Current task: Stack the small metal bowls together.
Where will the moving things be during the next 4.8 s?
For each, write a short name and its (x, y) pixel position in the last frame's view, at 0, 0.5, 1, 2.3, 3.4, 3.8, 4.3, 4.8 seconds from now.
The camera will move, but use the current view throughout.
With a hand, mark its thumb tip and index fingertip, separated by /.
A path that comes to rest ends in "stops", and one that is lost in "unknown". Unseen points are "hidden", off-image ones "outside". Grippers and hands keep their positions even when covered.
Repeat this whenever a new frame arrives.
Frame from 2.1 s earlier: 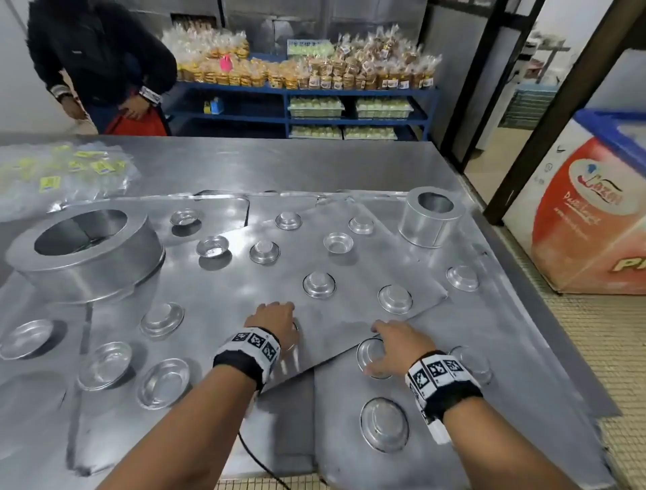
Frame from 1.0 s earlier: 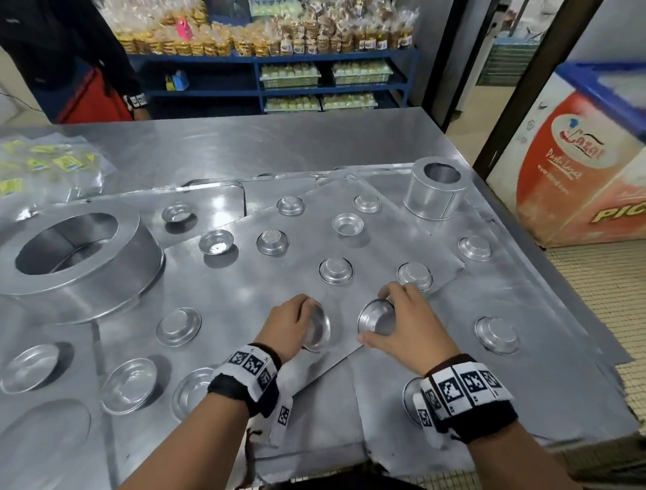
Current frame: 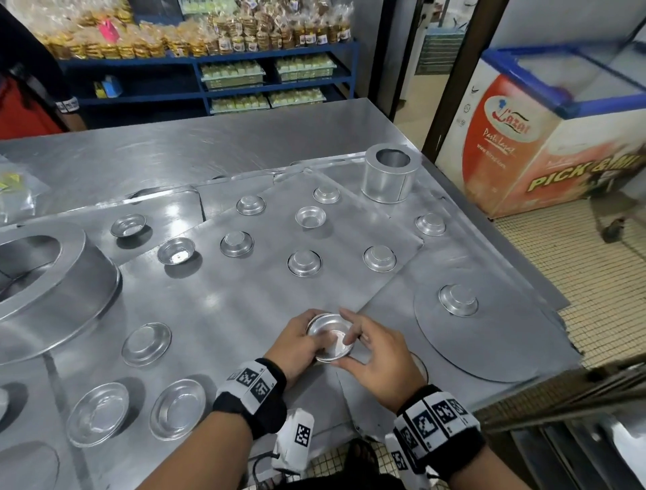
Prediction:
small metal bowl: (329, 338) (348, 345) (349, 353) (396, 334) (395, 315) (361, 323) (300, 347) (234, 360)
small metal bowl: (418, 368) (403, 369) (403, 357) (402, 331) hidden hidden hidden hidden
small metal bowl: (458, 300) (458, 300) (458, 300) (458, 300) (442, 287) (397, 294) (304, 316) (229, 357)
left hand: (335, 338)/(335, 321) (343, 341)/(354, 333) (345, 345)/(353, 341) (396, 333)/(401, 319) (393, 316)/(394, 306) (358, 325)/(361, 310) (286, 303)/(310, 315) (231, 359)/(234, 344)
right hand: (330, 360)/(341, 322) (392, 373)/(399, 339) (396, 377)/(410, 344) (426, 356)/(416, 311) (439, 298)/(442, 265) (388, 313)/(393, 269) (312, 343)/(314, 300) (237, 385)/(234, 326)

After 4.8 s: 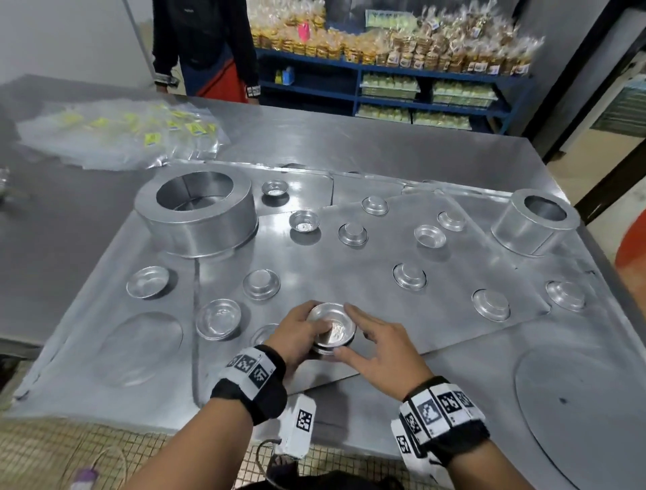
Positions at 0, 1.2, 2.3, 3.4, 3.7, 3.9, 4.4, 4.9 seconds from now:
small metal bowl: (330, 329) (229, 345) (234, 350) (148, 322) (143, 324) (155, 319) stops
small metal bowl: (263, 335) (277, 332) (236, 347) hidden hidden hidden hidden hidden
small metal bowl: (218, 319) (218, 319) (218, 319) (194, 307) (166, 313) (163, 316) hidden hidden
small metal bowl: hidden hidden hidden hidden hidden (218, 308) (204, 315) (182, 298)
left hand: (329, 327)/(334, 316) (227, 343)/(236, 333) (233, 346)/(243, 332) (156, 306)/(165, 307) (161, 305)/(167, 303) (159, 313)/(169, 303) (159, 317)/(170, 307) (170, 297)/(175, 303)
right hand: (333, 350)/(343, 301) (263, 360)/(273, 301) (229, 391)/(232, 323) (168, 327)/(186, 282) (131, 333)/(154, 284) (126, 337)/(147, 283) (199, 344)/(217, 290) (175, 324)/(198, 274)

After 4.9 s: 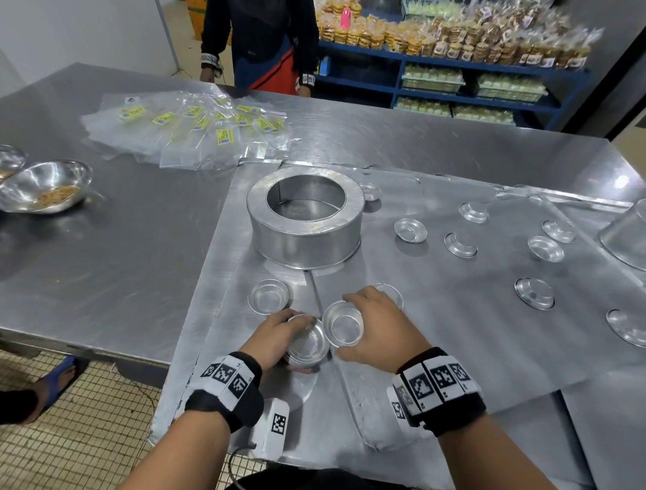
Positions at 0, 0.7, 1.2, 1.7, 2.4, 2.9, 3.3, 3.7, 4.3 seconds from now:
small metal bowl: (305, 340) (327, 338) (327, 334) (319, 331) (284, 338) (244, 329) (230, 337) (236, 335) (316, 329)
small metal bowl: (343, 323) (328, 335) hidden hidden hidden hidden hidden hidden hidden
small metal bowl: (389, 297) (389, 297) (381, 298) (369, 291) (283, 310) hidden hidden hidden hidden
small metal bowl: (268, 297) (268, 297) (268, 297) (268, 297) (268, 297) (269, 296) (267, 299) (276, 294) (316, 317)
left hand: (317, 318)/(316, 324) (327, 337)/(330, 324) (327, 336)/(333, 323) (322, 323)/(322, 318) (287, 313)/(295, 305) (241, 328)/(244, 317) (226, 338)/(229, 327) (240, 318)/(242, 320) (320, 323)/(321, 313)
right hand: (336, 351)/(342, 293) (337, 371)/(332, 303) (369, 310)/(389, 286) (354, 309)/(372, 268) (287, 333)/(290, 290) (276, 319)/(261, 286) (263, 324)/(264, 280) (270, 323)/(276, 270) (315, 354)/(317, 294)

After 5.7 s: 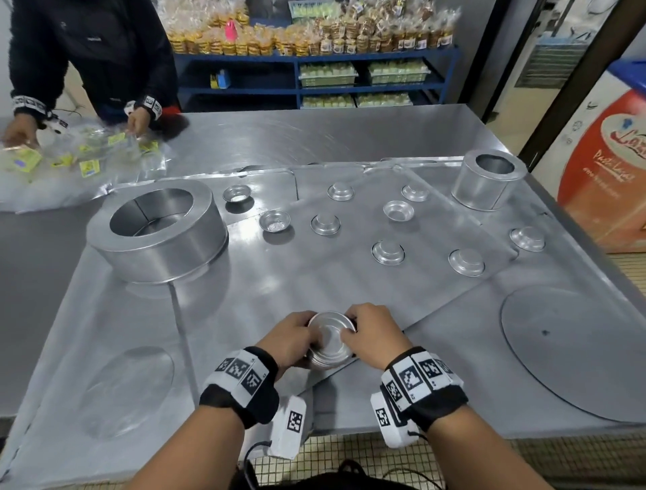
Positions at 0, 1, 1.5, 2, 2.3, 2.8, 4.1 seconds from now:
small metal bowl: (329, 338) (343, 333) stops
small metal bowl: (388, 253) (388, 253) (388, 253) hidden hidden hidden (458, 318)
small metal bowl: (467, 262) (467, 262) (467, 262) (461, 263) (457, 263) (451, 266) (444, 309)
left hand: (317, 344)/(335, 330) (330, 337)/(341, 327) (354, 300)/(346, 295) (413, 251)/(405, 243) (407, 256)/(393, 246) (413, 257)/(402, 253) (462, 314)/(456, 305)
right hand: (347, 329)/(344, 331) (357, 331)/(358, 336) (371, 317)/(382, 305) (463, 268)/(469, 260) (462, 263)/(475, 253) (461, 273)/(471, 251) (466, 336)/(479, 302)

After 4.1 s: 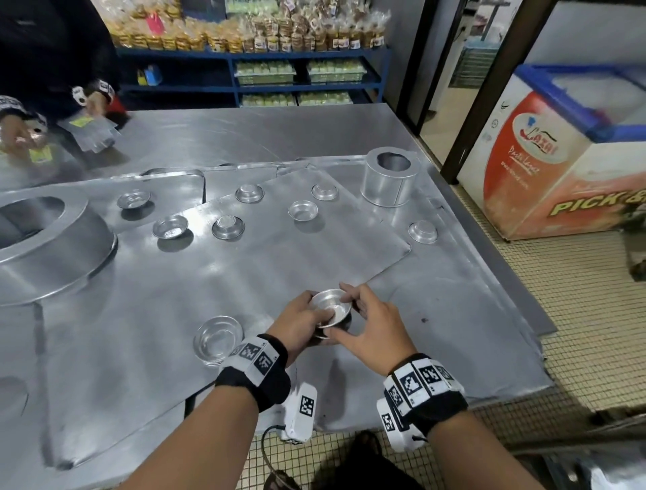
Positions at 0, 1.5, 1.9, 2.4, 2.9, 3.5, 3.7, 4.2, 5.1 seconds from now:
small metal bowl: (331, 315) (375, 264) (367, 272) (352, 292) (306, 305) (262, 303) (257, 292) (255, 292) (277, 291)
small metal bowl: (423, 231) (420, 228) (407, 228) (362, 266) (305, 303) hidden hidden hidden hidden
small metal bowl: (303, 211) (303, 211) (303, 211) (303, 211) (303, 211) (303, 211) (303, 211) (299, 211) (279, 282)
left hand: (332, 311)/(332, 302) (373, 268)/(373, 255) (367, 267)/(366, 263) (357, 259)/(354, 271) (303, 306)/(303, 290) (258, 302)/(257, 288) (253, 294)/(250, 282) (250, 293)/(249, 281) (272, 271)/(272, 278)
right hand: (326, 333)/(340, 299) (416, 240)/(431, 219) (396, 243)/(411, 213) (361, 286)/(380, 253) (327, 323)/(322, 279) (309, 254)/(313, 232) (304, 238)/(310, 217) (296, 228)/(308, 207) (279, 308)/(265, 263)

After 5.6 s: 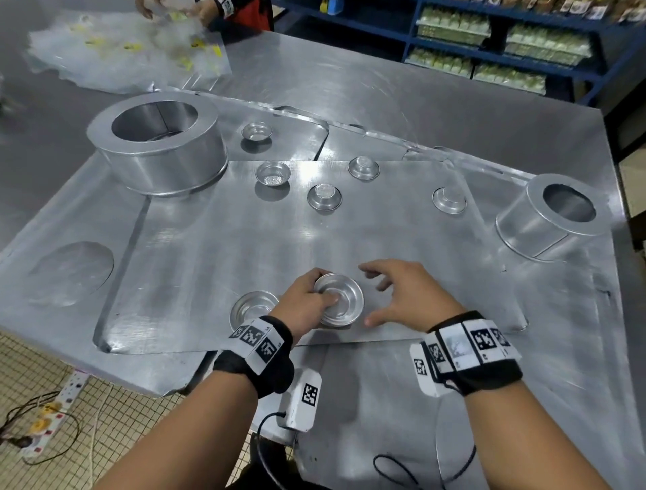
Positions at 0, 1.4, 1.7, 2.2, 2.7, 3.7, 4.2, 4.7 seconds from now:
small metal bowl: (337, 300) (344, 287) (341, 294) (339, 298) (328, 284) (301, 282) (305, 286) (309, 286)
small metal bowl: (449, 200) (438, 214) (413, 235) (362, 276) (328, 282) hidden hidden hidden
small metal bowl: (324, 197) (324, 197) (324, 197) (324, 197) (324, 197) (321, 198) (322, 210) (321, 247)
left hand: (336, 297)/(338, 284) (345, 284)/(344, 273) (342, 292)/(344, 279) (344, 254)/(352, 275) (332, 288)/(330, 273) (302, 285)/(299, 272) (307, 290)/(304, 275) (295, 238)/(322, 259)
right hand: (364, 326)/(359, 268) (426, 228)/(451, 206) (400, 249)/(423, 212) (353, 299)/(377, 258) (354, 303)/(344, 258) (318, 208)/(336, 191) (315, 223)/(328, 189) (314, 271)/(333, 231)

